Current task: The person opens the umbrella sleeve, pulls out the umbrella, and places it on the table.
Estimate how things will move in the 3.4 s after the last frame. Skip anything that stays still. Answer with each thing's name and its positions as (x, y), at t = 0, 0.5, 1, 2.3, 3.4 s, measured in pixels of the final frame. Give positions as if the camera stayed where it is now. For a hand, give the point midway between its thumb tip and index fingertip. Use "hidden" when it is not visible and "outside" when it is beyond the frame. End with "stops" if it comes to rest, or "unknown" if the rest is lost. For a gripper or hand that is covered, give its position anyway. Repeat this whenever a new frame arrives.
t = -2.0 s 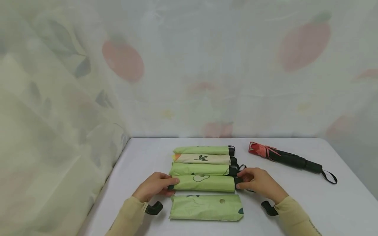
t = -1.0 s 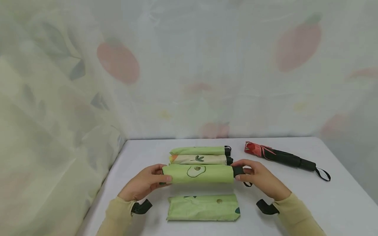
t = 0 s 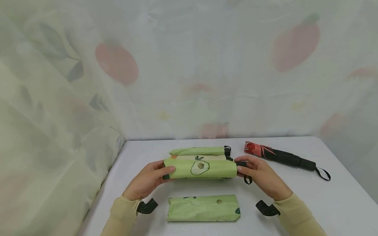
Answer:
right hand: (232, 165) (233, 164) (235, 161) (242, 157) unknown

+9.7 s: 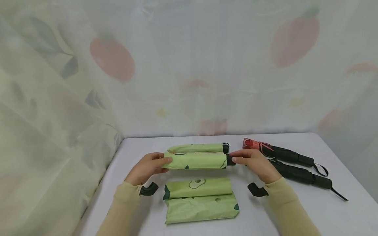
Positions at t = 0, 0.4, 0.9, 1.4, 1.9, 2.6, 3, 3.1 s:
black and green folding umbrella: (231, 159) (236, 154) (235, 154) (237, 154) (238, 153) (239, 152) (239, 152) hidden
right hand: (227, 157) (231, 151) (229, 151) (229, 152) (233, 147) (236, 148) (239, 147) unknown

